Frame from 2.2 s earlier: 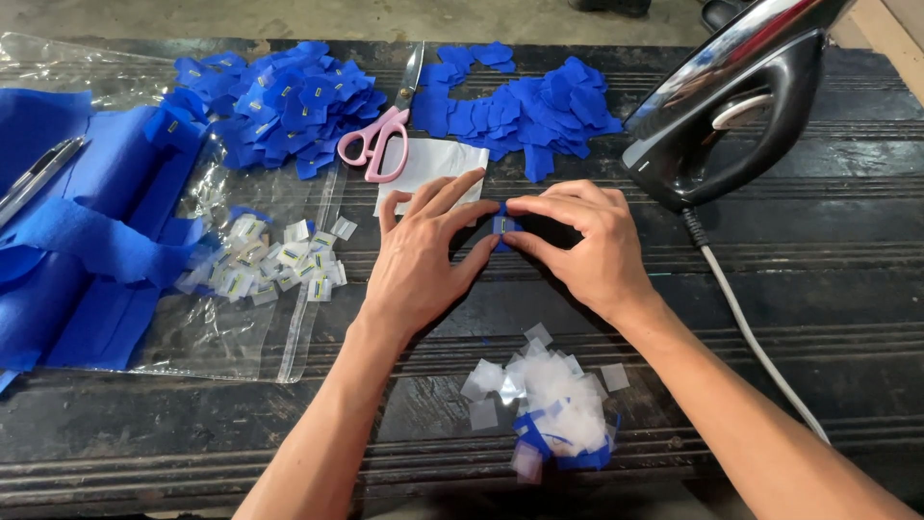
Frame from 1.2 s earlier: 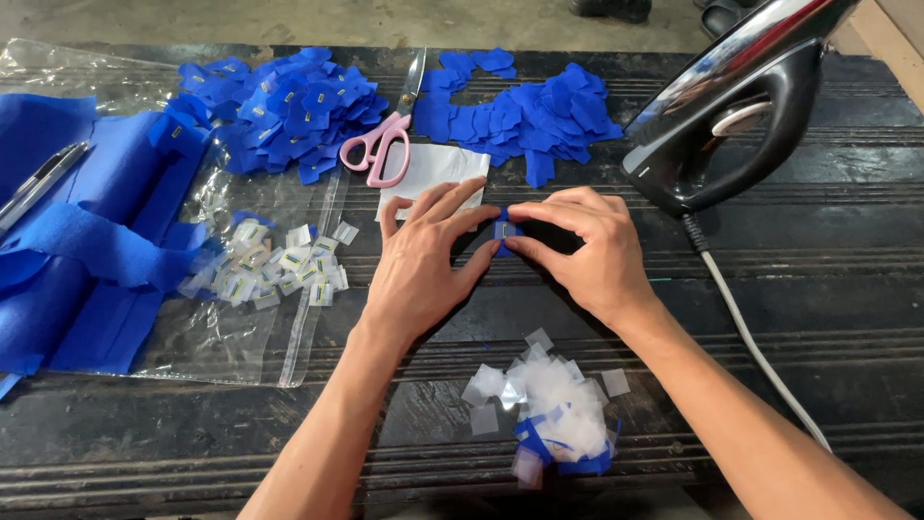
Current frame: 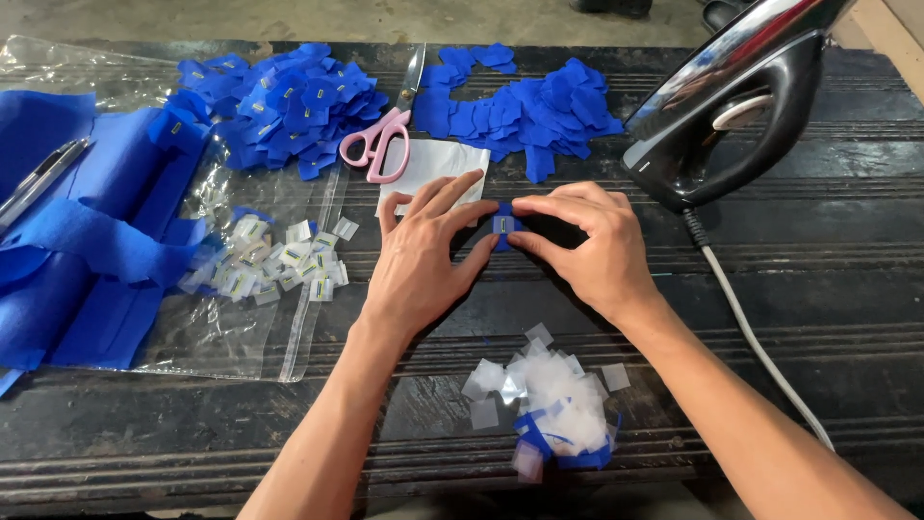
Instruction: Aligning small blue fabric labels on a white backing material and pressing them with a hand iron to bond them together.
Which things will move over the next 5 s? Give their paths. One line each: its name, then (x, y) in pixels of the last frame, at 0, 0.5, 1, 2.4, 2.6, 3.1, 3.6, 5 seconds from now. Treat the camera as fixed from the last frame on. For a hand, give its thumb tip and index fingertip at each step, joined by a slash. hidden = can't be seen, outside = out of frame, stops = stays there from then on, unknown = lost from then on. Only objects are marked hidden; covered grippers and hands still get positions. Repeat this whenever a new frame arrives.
black and chrome clothes iron: (729, 104) (729, 104) (729, 104) (729, 104) (729, 104) (729, 104) (729, 104) (680, 80)
white square pressing sheet: (435, 172) (435, 171) (447, 168) (499, 228) (499, 229) (499, 228) (499, 229) (506, 230)
left hand: (493, 240)/(495, 211) (457, 231)/(463, 201) (452, 203)/(455, 196) (460, 220)/(456, 213) (458, 220)/(456, 213) (457, 218)/(457, 205) (502, 257)/(485, 207) (510, 254)/(485, 210)
right hand: (515, 233)/(515, 202) (515, 233)/(515, 200) (540, 196)/(523, 161) (529, 233)/(535, 207) (527, 240)/(534, 211) (528, 247)/(530, 211) (528, 248)/(531, 212) (724, 76)/(723, 96)

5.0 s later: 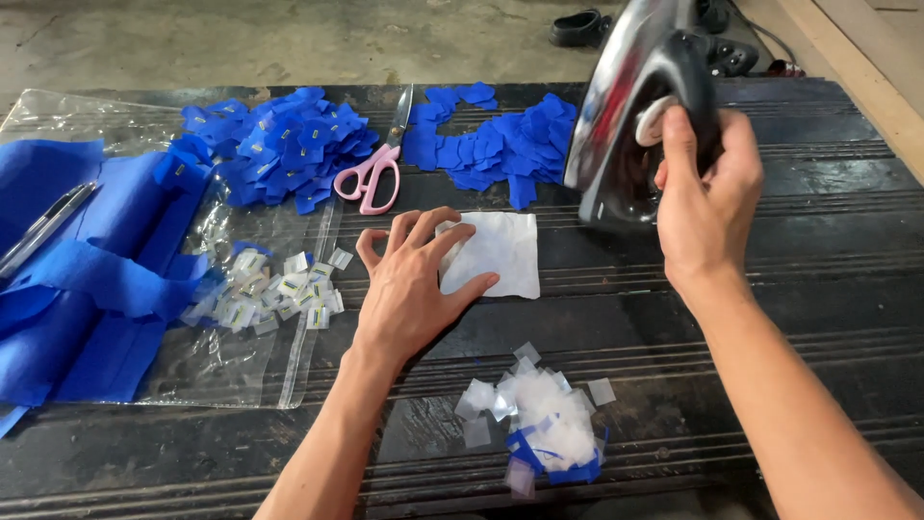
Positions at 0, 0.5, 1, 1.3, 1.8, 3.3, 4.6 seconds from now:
black and chrome clothes iron: (640, 116) (616, 196) (610, 253) (611, 249) (612, 257) (603, 250) (680, 119)
right hand: (675, 113)/(678, 130) (591, 160)/(640, 178) (578, 245)/(618, 198) (579, 244)/(616, 201) (579, 251)/(613, 212) (573, 244)/(609, 208) (721, 114)/(719, 142)

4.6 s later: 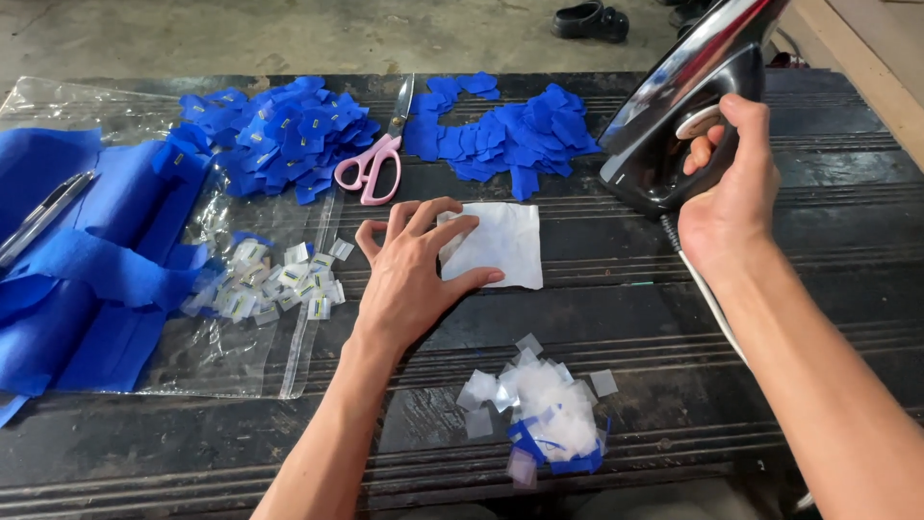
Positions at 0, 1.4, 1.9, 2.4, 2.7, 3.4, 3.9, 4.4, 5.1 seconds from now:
white square pressing sheet: (492, 244) (491, 230) (489, 218) (467, 217) (441, 201) (428, 193) stops
clear square label film: hidden hidden hidden hidden (497, 241) (498, 242) (495, 246) (497, 246) (519, 291)
left hand: (502, 276)/(478, 232) (484, 256)/(484, 258) (468, 228)/(462, 228) (469, 218)/(446, 215) (464, 219)/(435, 210) (492, 260)/(493, 199) (491, 265)/(492, 193) (493, 267)/(484, 192) (491, 266)/(483, 198)
right hand: (727, 103)/(725, 132) (545, 224)/(546, 220) (517, 250)/(504, 247) (521, 249)/(512, 250) (521, 250)/(512, 251) (505, 244)/(509, 232) (499, 252)/(504, 238) (503, 252)/(504, 239) (523, 283)/(526, 278)

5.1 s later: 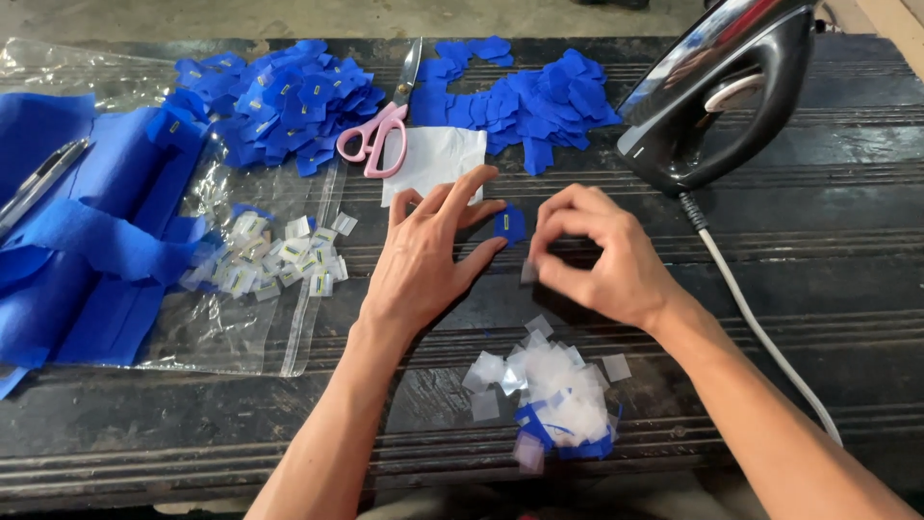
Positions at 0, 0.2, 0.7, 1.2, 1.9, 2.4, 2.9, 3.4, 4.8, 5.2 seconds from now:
clear square label film: (530, 270) (516, 311) stops
left hand: (501, 243)/(494, 169) (498, 242)/(494, 164) (496, 243)/(500, 163) (483, 239)/(475, 139) (489, 229)/(477, 147) (485, 233)/(474, 148) (485, 234)/(470, 149) (486, 232)/(472, 149) (487, 225)/(463, 138) (488, 224)/(472, 153)
right hand: (534, 262)/(538, 256) (524, 302)/(523, 290) (504, 229)/(506, 157) (497, 221)/(501, 172) (498, 219)/(503, 210) (499, 214)/(503, 209) (504, 218)/(505, 209) (499, 221)/(503, 213) (504, 214)/(508, 214) (507, 208)/(510, 212)

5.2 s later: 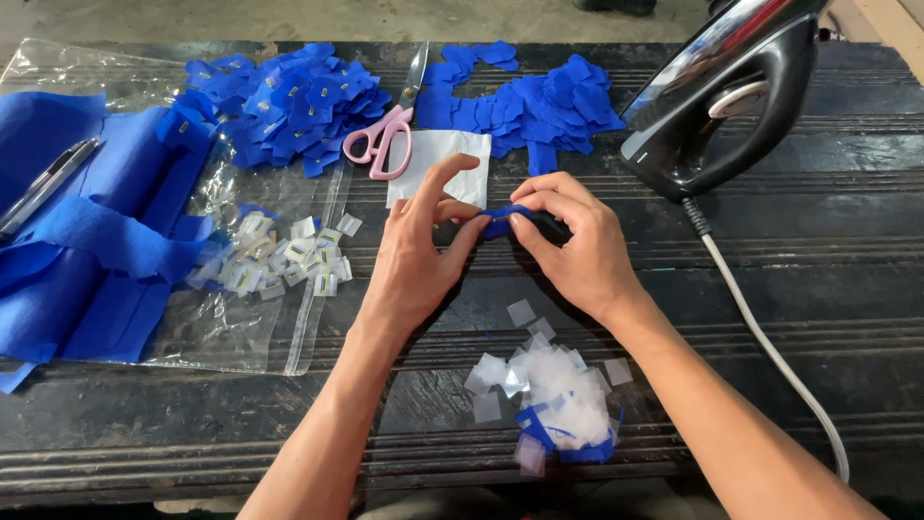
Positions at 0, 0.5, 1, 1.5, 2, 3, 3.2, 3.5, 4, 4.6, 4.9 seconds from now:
small blue fabric piece: (500, 218) (493, 220) (464, 182) hidden hidden hidden hidden hidden hidden hidden hidden
small blue fabric piece: (541, 159) (541, 159) (541, 159) (541, 159) (541, 159) (519, 205) (515, 206) (499, 222) (503, 222) stops
left hand: (492, 228)/(477, 158) (485, 221)/(469, 153) (442, 183)/(445, 171) (267, 70)/(267, 66) (251, 69)/(244, 70) (469, 214)/(482, 200) (458, 216)/(476, 203) (453, 216)/(473, 206) (423, 209)/(434, 192) (368, 225)/(345, 217) (379, 219)/(365, 202)
right hand: (511, 212)/(513, 216) (506, 213)/(511, 222) (516, 200)/(516, 227) (511, 209)/(511, 240) (513, 206)/(511, 236) (531, 217)/(518, 209) (528, 215)/(519, 203) (510, 228)/(502, 222) (514, 226)/(507, 220) (529, 213)/(520, 206) (530, 212)/(522, 204)

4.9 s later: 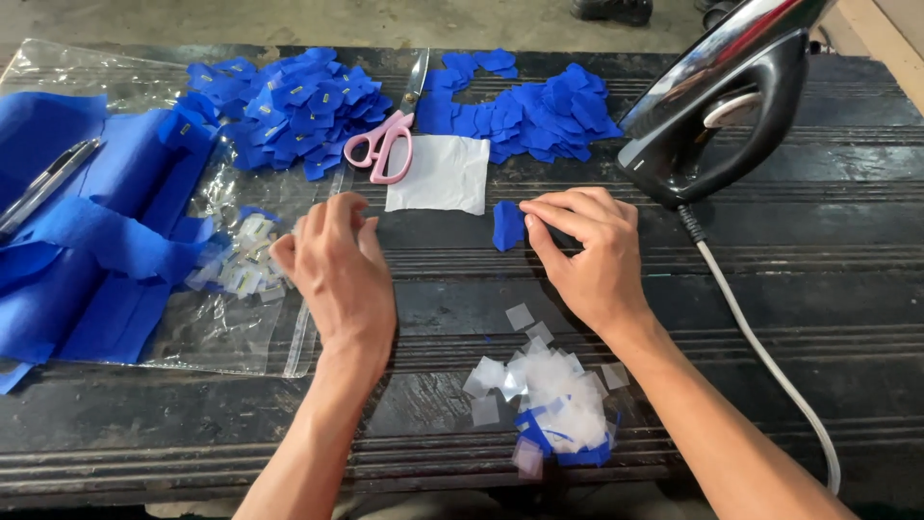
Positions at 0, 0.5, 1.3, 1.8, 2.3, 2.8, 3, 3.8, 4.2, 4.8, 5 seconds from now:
left hand: (378, 222)/(365, 205) (528, 216)/(523, 209) (513, 220)/(510, 194) (505, 214)/(499, 188) (516, 249)/(496, 161) (506, 251)/(494, 168) stops
right hand: (529, 216)/(521, 208) (515, 228)/(519, 211) (523, 227)/(528, 229) (511, 233)/(518, 229) (511, 227)/(514, 216) (507, 229)/(511, 216) (510, 228)/(511, 206) stops

